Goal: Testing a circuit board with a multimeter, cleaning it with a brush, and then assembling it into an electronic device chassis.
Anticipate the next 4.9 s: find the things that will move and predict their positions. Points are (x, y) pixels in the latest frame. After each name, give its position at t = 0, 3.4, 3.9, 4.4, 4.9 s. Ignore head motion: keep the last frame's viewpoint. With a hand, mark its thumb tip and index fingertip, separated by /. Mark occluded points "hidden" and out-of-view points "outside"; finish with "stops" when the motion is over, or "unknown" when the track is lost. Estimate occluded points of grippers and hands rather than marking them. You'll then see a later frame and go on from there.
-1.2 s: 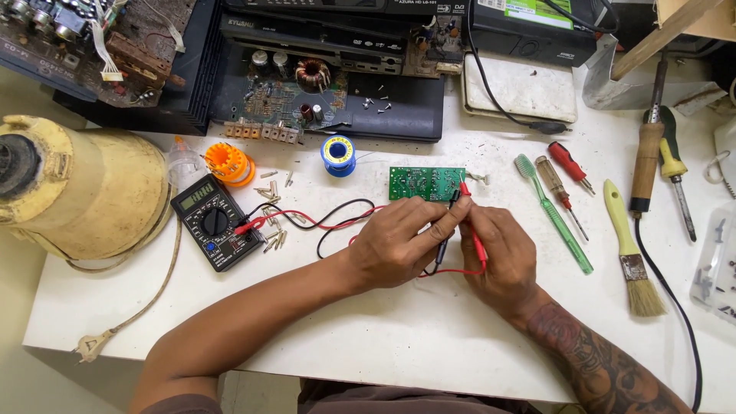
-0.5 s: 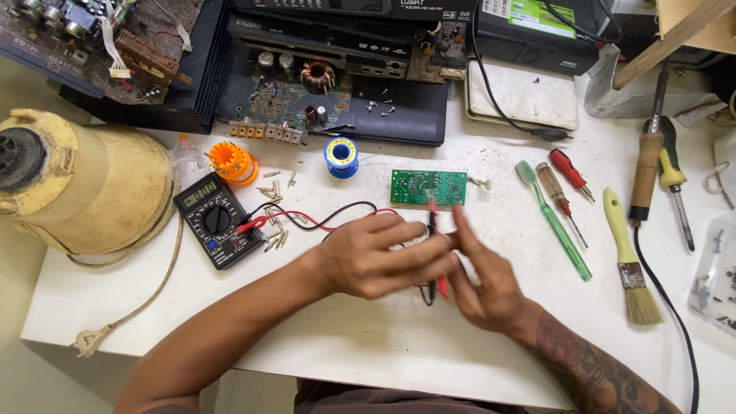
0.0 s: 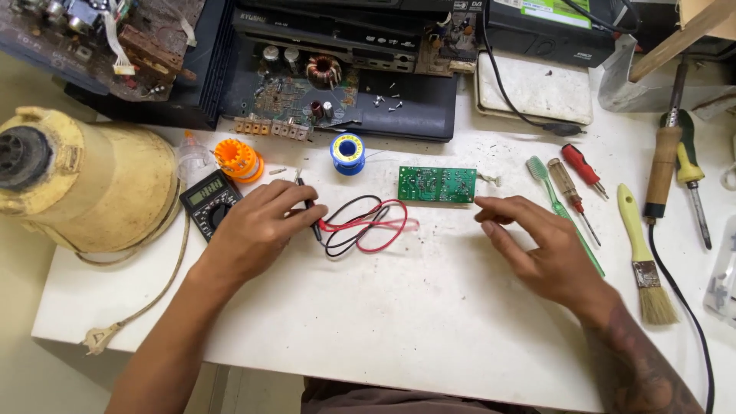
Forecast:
black multimeter probe with lead: (309, 207) (309, 192) stops
left hand: (306, 210)/(321, 211) (410, 216)/(419, 144) (411, 216)/(413, 147) (409, 206)/(416, 153) (412, 204)/(419, 156)

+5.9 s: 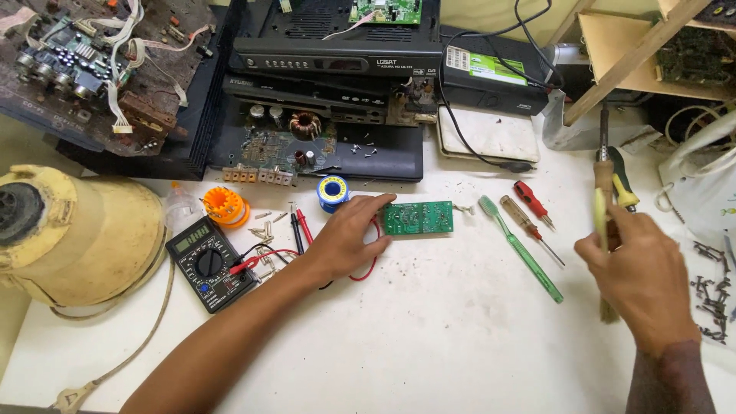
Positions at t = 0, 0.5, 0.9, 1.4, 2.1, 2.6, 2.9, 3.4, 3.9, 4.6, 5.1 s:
yellow-handled paintbrush: (603, 247) (454, 207) (508, 197) (479, 203) (455, 238) (452, 230) (443, 237) (484, 224) (492, 200) (488, 214) (478, 202)
left hand: (387, 239)/(393, 198) (387, 240)/(392, 200) (389, 241)/(394, 202) (390, 241)/(395, 203) (392, 241)/(397, 203) (392, 242)/(394, 202) (388, 242)/(394, 203) (393, 242)/(395, 202) (393, 242)/(397, 203) (391, 242)/(395, 204) (404, 252)/(400, 205)
right hand: (587, 241)/(602, 213) (468, 206)/(476, 193) (497, 200)/(501, 189) (473, 203)/(478, 194) (435, 249)/(435, 240) (437, 234)/(437, 225) (445, 240)/(446, 224) (474, 220)/(473, 212) (483, 201)/(484, 188) (486, 206)/(484, 196) (478, 200)/(478, 186)

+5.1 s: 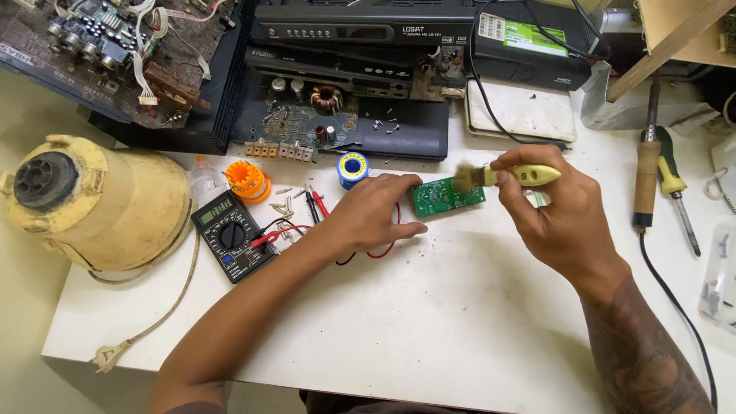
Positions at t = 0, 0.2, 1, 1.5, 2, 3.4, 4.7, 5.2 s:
small green and tan circuit board: (449, 195) (450, 194) (433, 169) (432, 162) (434, 164) (443, 179) (492, 189) (491, 189)
yellow-handled paintbrush: (504, 176) (516, 169) (531, 180) (554, 154) (528, 163) (558, 171) stops
open black receiver chassis: (363, 18) (363, 18) (363, 18) (363, 18) (363, 18) (363, 18) outside outside
left hand: (422, 231)/(419, 184) (446, 233)/(441, 172) (412, 163)/(440, 177) (405, 157)/(436, 166) (413, 163)/(444, 163) (442, 209)/(445, 170) (293, 33)/outside (295, 33)/outside
right hand: (503, 177)/(504, 163) (519, 167)/(524, 150) (532, 187)/(548, 163) (553, 155)/(570, 141) (540, 163)/(558, 142) (463, 236)/(460, 165) (501, 218)/(501, 166) (489, 24)/(484, 24)

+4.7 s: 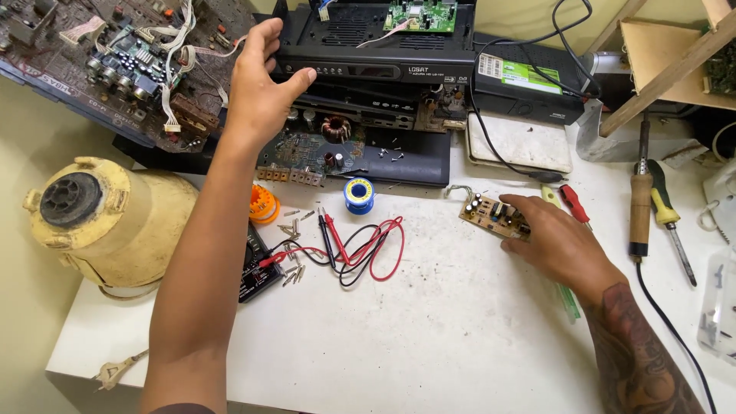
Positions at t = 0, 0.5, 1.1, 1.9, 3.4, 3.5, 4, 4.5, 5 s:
small green and tan circuit board: (495, 217) (493, 218) (493, 218) (493, 218) (493, 218) (493, 218) (491, 216) (493, 209) (528, 170)
open black receiver chassis: (375, 39) (377, 37) (381, 43) (540, 168) (460, 290) stops
left hand: (312, 73)/(283, 23) (313, 71)/(280, 25) (302, 76)/(288, 33) (385, 240)/(383, 204) (380, 261)/(367, 222) (383, 260)/(370, 213) (381, 254)/(381, 211) (378, 258)/(372, 226) (389, 252)/(380, 220)
right hand: (503, 246)/(503, 195) (491, 70)/(485, 68) (477, 47)/(476, 53) (666, 215)/(621, 191) (545, 309)/(547, 286) (542, 307)/(547, 287) (505, 216)/(508, 197) (508, 202)/(503, 192) (546, 147)/(546, 142)

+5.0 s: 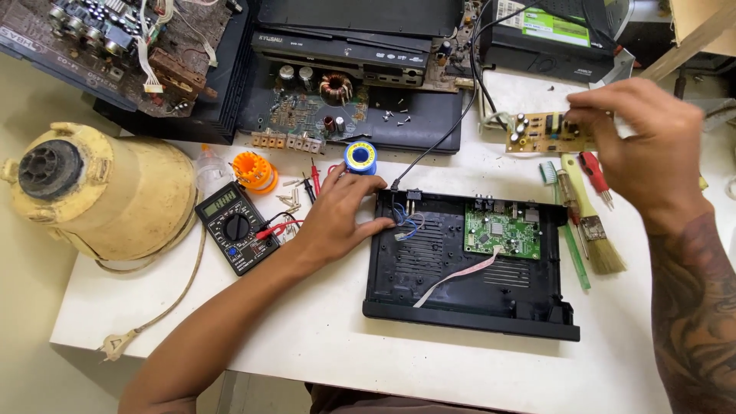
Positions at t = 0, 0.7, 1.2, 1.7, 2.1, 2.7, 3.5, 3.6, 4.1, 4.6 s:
small green and tan circuit board: (552, 132) (550, 145) (540, 149) (482, 195) (481, 195) (453, 225) (444, 214) (449, 210) (436, 240) (417, 232)
open black receiver chassis: (468, 263) (462, 248) (461, 250) (477, 244) stops
left hand: (394, 223)/(384, 188) (388, 204)/(380, 175) (363, 263)/(382, 171) (377, 245)/(381, 167) (380, 200)/(376, 162) (418, 250)/(414, 191) (406, 248)/(401, 180) (406, 262)/(403, 182) (398, 273)/(406, 209) (391, 256)/(394, 209)
right hand: (572, 106)/(573, 100) (555, 159)/(548, 135) (550, 152)/(542, 139) (509, 178)/(499, 173) (521, 187)/(498, 183) (468, 212)/(458, 211) (470, 245)/(456, 186) (480, 240)/(465, 182) (461, 268)/(445, 217) (467, 279)/(446, 212)

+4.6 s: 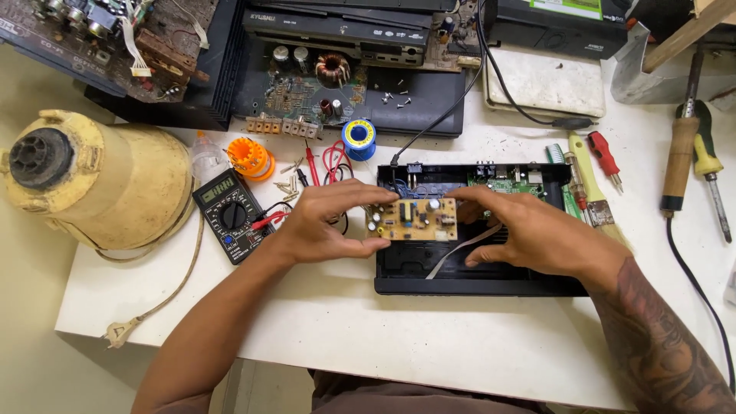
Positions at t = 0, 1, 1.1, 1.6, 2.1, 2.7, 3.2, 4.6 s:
small green and tan circuit board: (416, 220) (416, 229) (418, 229) (420, 231) (447, 194) (466, 172) (466, 197) (472, 211)
left hand: (389, 244)/(391, 196) (396, 256)/(401, 206) (397, 253)/(402, 202) (395, 257)/(392, 188) (392, 239)/(378, 158) (392, 219)/(393, 182) (377, 204)/(387, 199) (370, 188)/(376, 182)
right hand: (468, 267)/(447, 199) (472, 242)/(452, 198) (471, 242)/(451, 199) (457, 267)/(431, 208) (494, 226)/(474, 169) (512, 214)/(506, 149) (517, 229)/(492, 164) (473, 248)/(455, 184)

